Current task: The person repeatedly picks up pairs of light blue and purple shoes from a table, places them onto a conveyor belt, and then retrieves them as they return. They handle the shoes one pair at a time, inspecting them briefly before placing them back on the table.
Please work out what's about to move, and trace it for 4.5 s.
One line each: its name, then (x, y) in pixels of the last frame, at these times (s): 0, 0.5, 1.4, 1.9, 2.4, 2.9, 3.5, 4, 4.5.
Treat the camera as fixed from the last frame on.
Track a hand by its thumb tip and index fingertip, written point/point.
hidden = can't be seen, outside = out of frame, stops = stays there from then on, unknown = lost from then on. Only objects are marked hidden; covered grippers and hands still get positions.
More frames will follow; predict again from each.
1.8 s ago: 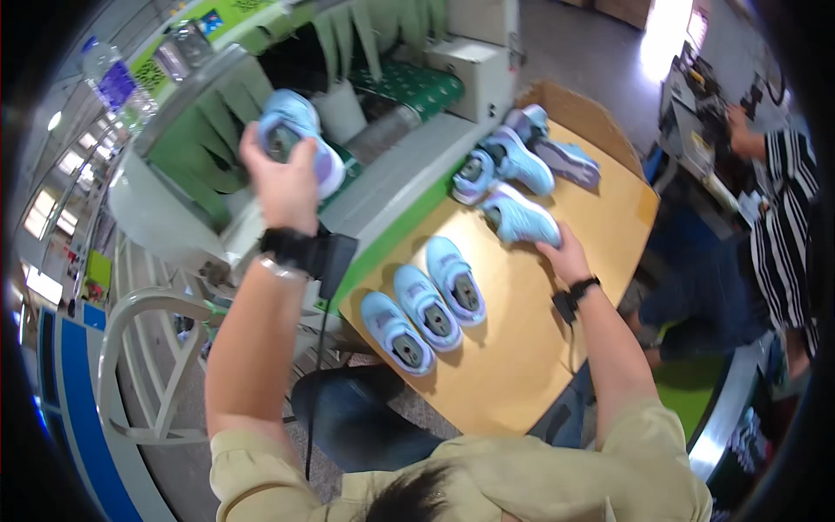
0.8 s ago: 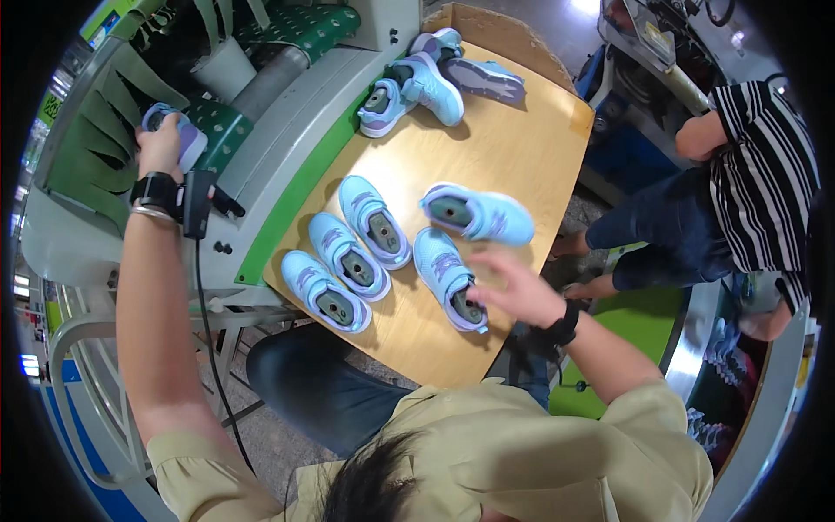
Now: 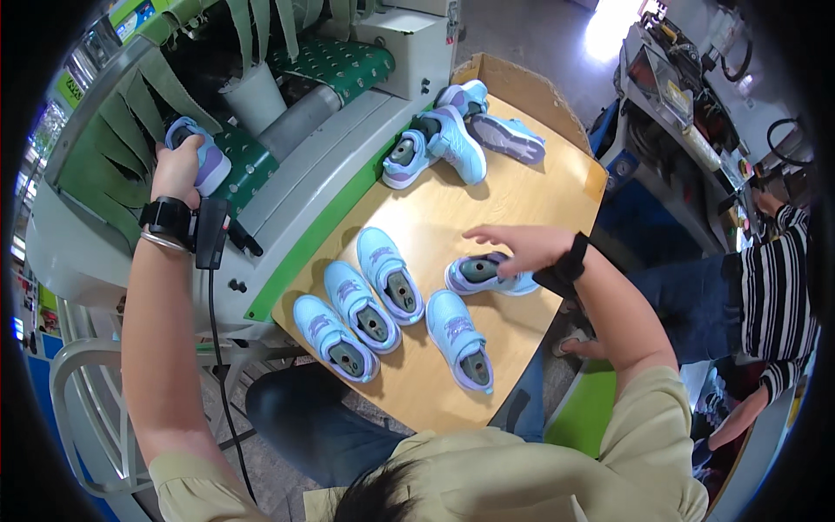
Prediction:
light blue and purple shoe: (200, 153) (204, 147) (185, 143) (185, 143) (185, 143) hidden hidden hidden hidden
light blue and purple shoe: (491, 274) (491, 274) (491, 274) (491, 274) (484, 266) (384, 316) (321, 339) stops
light blue and purple shoe: (457, 144) (482, 142) (347, 32) (289, 51) hidden hidden hidden hidden hidden
light blue and purple shoe: hidden hidden hidden hidden (516, 205) (516, 205) (513, 178) (494, 308) (491, 322)
left hand: (197, 134)/(183, 134) (201, 129)/(188, 128) (332, 388)/(336, 365) (346, 409)/(343, 389) (392, 394)/(397, 382) (362, 352)/(339, 284) (339, 373)/(281, 335) (351, 378)/(285, 342) (350, 374)/(285, 339)
right hand: (499, 275)/(469, 237) (505, 157)/(513, 143) (369, 47)/(391, 4) (448, 155)/(433, 120) (493, 287)/(500, 244) (455, 295)/(453, 240) (527, 216)/(529, 173) (504, 346)/(515, 320) (488, 370)/(506, 341)

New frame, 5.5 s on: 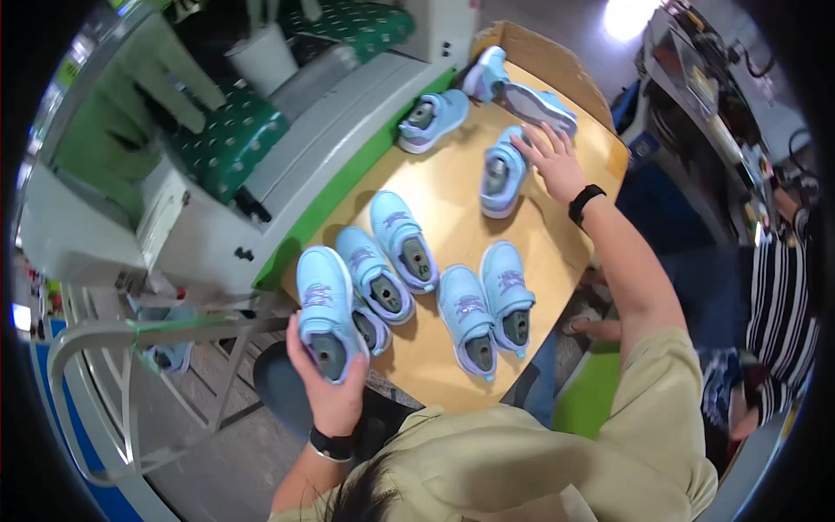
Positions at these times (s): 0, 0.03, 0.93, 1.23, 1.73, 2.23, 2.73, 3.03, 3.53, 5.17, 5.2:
light blue and purple shoe: (329, 311) (328, 311) (203, 92) (203, 92) (203, 92) (203, 92) (203, 92) hidden hidden hidden hidden
light blue and purple shoe: (508, 296) (508, 296) (508, 296) (508, 296) (508, 296) (512, 295) (396, 256) (217, 126) (190, 115) stops
light blue and purple shoe: (504, 172) (504, 172) outside (315, 7) (315, 7) (315, 7) (315, 7) (315, 7) (315, 7) hidden hidden
light blue and purple shoe: (540, 110) (540, 110) (540, 110) (568, 113) (563, 213) (559, 272) (552, 266) (547, 242) (358, 0) (302, 12) (302, 12)
light blue and purple shoe: hidden hidden hidden hidden hidden (493, 131) (493, 131) (493, 131) (493, 131) (523, 282) (522, 283)
left hand: (361, 358)/(295, 316) (350, 355)/(292, 313) (252, 147)/(203, 129) (297, 306)/(296, 273) (362, 343)/(366, 323) (463, 371)/(473, 343) (409, 291)/(354, 216) (215, 115)/(171, 116) (394, 316)/(380, 263) (493, 347)/(475, 297) (494, 340)/(477, 293)
right hand: (545, 159)/(517, 135) (547, 170)/(524, 142) (367, 19)/outside (491, 78)/(514, 52) (567, 244)/(589, 221) (499, 332)/(525, 280) (549, 316)/(568, 259) (558, 268)/(577, 217) (363, 10)/outside (518, 313)/(544, 261) (518, 320)/(544, 267)

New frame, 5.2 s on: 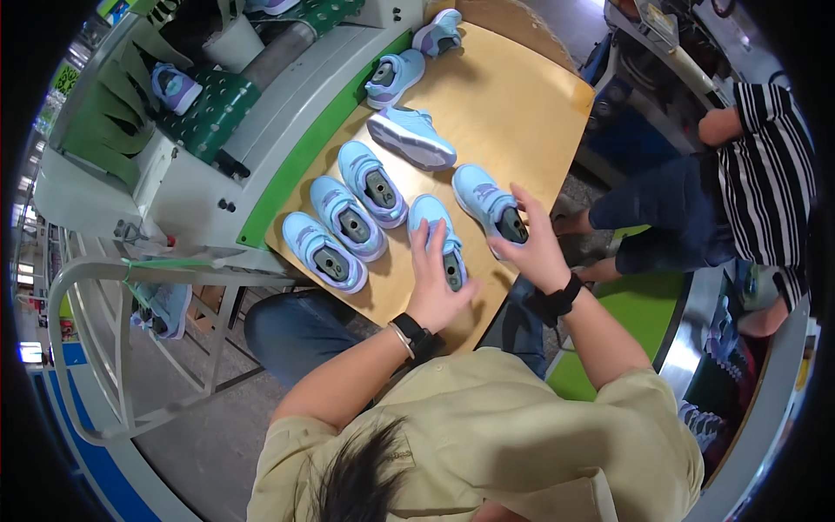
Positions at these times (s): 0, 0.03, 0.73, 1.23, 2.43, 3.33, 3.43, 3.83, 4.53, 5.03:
light blue and purple shoe: (437, 243) (437, 238) (195, 104) (184, 80) (184, 80) (184, 80) hidden hidden hidden hidden
light blue and purple shoe: (489, 206) (487, 206) outside outside outside outside outside outside hidden hidden
light blue and purple shoe: (411, 137) (411, 137) (411, 137) (416, 138) (440, 236) (213, 108) (205, 109) (200, 106) (188, 80) (188, 80)
light blue and purple shoe: (394, 77) (394, 77) (394, 77) (394, 77) (401, 89) outside outside outside stops
light blue and purple shoe: hidden hidden hidden hidden hidden (399, 80) (399, 80) (430, 102) (434, 198) (435, 200)
light blue and purple shoe: (438, 33) (438, 33) (438, 33) (438, 33) (438, 33) (438, 33) (438, 33) (438, 33) (447, 17) (477, 94)
left hand: (468, 275)/(442, 223) (469, 269)/(444, 220) (206, 94)/(166, 87) (330, 159)/(289, 113) (450, 279)/(440, 240) (218, 95)/(174, 99) (208, 94)/(168, 102) (181, 77)/(147, 94) (465, 223)/(453, 184) (466, 221)/(439, 180)
right hand: (491, 241)/(510, 186) (492, 248)/(510, 191) (394, 12)/outside (407, 142)/(425, 106) (388, 91)/(396, 66) (395, 36)/outside outside (420, 90)/(425, 77) (429, 45)/(429, 31) (492, 150)/(479, 132)

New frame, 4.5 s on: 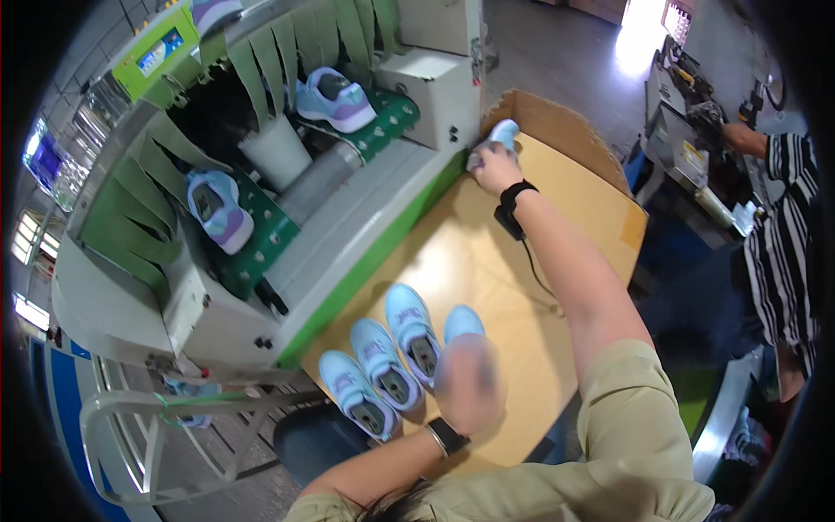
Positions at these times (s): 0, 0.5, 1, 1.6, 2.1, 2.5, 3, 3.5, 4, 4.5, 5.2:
light blue and purple shoe: (466, 342) (467, 345) (465, 391) (241, 229) (241, 213) (232, 201) (214, 191) (214, 191) (214, 191) (214, 191) hidden
light blue and purple shoe: (496, 142) (523, 252) (524, 355) (522, 351) (339, 109) (298, 106) stops
light blue and purple shoe: hidden hidden (532, 234) (532, 234) (532, 234) (482, 205) (485, 303) (468, 321) (463, 374) (465, 376) (457, 322)
left hand: (494, 381)/(489, 346) (496, 378)/(476, 340) (472, 416)/(451, 359) (249, 214)/(198, 196) (242, 192)/(195, 186) (235, 179)/(189, 195) (456, 321)/(418, 273) (480, 358)/(461, 327) (473, 410)/(454, 379) (475, 408)/(455, 376) (480, 356)/(461, 316)
right hand: (474, 169)/(474, 150) (529, 300)/(518, 282) (516, 386)/(544, 341) (524, 371)/(546, 337) (355, 117)/(374, 76) (479, 221)/(500, 177) (518, 311)/(521, 291) (491, 370)/(488, 340) (494, 363)/(492, 349) (493, 367)/(491, 354) (503, 236)/(507, 213)

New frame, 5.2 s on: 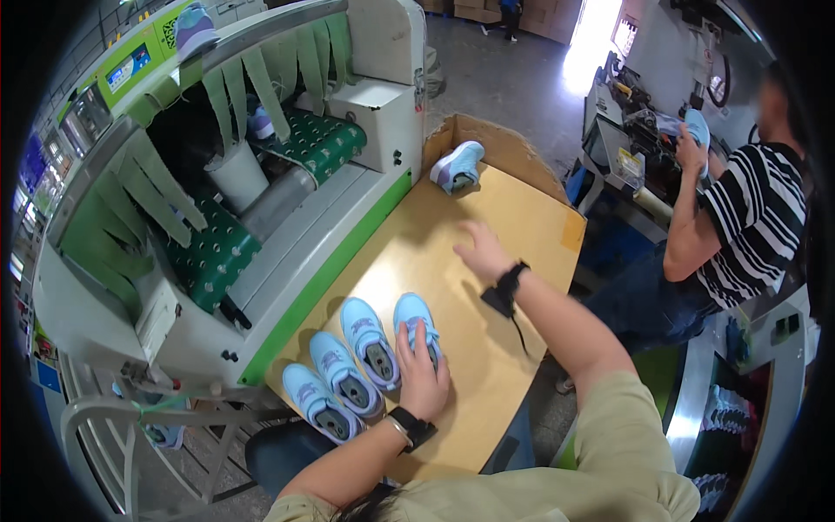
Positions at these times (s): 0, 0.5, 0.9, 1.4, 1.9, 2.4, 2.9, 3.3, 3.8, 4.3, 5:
light blue and purple shoe: (416, 330) (422, 334) (418, 328) (424, 361) (423, 361) (425, 371) stops
light blue and purple shoe: (458, 167) (461, 169) (488, 331) (466, 372) (464, 369) (459, 359) (386, 381) (374, 382) (203, 234) (184, 221) (184, 221)
light blue and purple shoe: hidden hidden hidden (456, 369) (456, 369) (456, 369) (426, 229) (456, 279) (482, 334) (307, 138) (260, 136)
left hand: (440, 361)/(419, 323) (445, 368)/(427, 332) (438, 358)/(418, 321) (448, 392)/(426, 353) (448, 392)/(426, 353) (458, 404)/(413, 353) (413, 417)/(391, 384) (390, 411)/(365, 370) (202, 216)/(173, 202) (378, 401)/(350, 364) (376, 402)/(354, 367)
right hand: (455, 248)/(458, 226) (443, 194)/(450, 184) (491, 371)/(478, 346) (458, 388)/(486, 348) (458, 388)/(483, 348) (464, 395)/(494, 335) (406, 239)/(446, 205) (468, 306)/(467, 256) (477, 351)/(502, 311) (355, 159)/(377, 99) (423, 244)/(423, 217)

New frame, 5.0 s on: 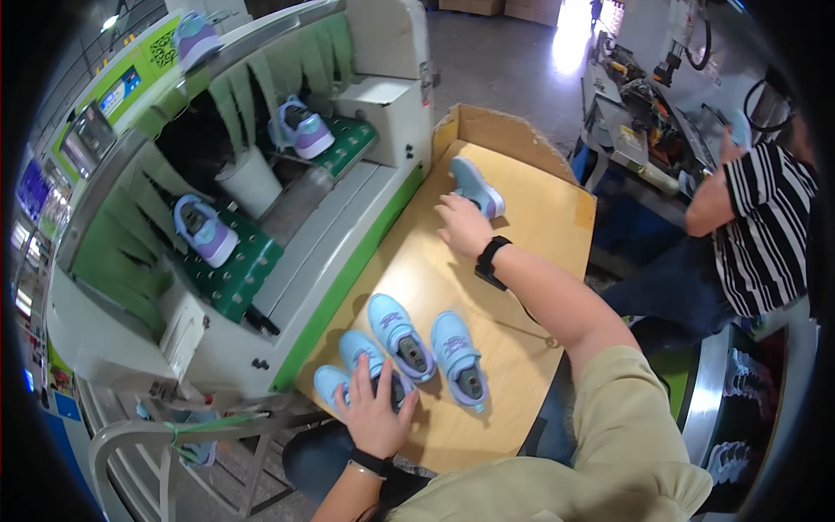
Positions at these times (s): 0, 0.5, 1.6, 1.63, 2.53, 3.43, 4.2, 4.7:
light blue and purple shoe: (459, 359) (459, 359) (452, 358) (456, 354) (381, 346) (352, 350) (375, 339) (353, 319)
light blue and purple shoe: (476, 188) (512, 208) (337, 395) (339, 393) (343, 393) (332, 372) (314, 373) (314, 373)
light blue and purple shoe: hidden hidden hidden hidden (435, 255) (435, 255) (461, 302) (461, 311)
left hand: (411, 396)/(386, 363) (411, 395)/(385, 363) (354, 410)/(308, 382) (357, 408)/(309, 379) (325, 385)/(306, 364) (323, 377)/(299, 358) (392, 373)/(341, 334) (356, 313)/(324, 289)
right hand: (441, 236)/(438, 209) (509, 231)/(530, 206) (452, 380)/(466, 339) (458, 375)/(471, 336) (382, 363)/(389, 306) (368, 357)/(352, 306) (471, 311)/(478, 282) (465, 342)/(481, 299)

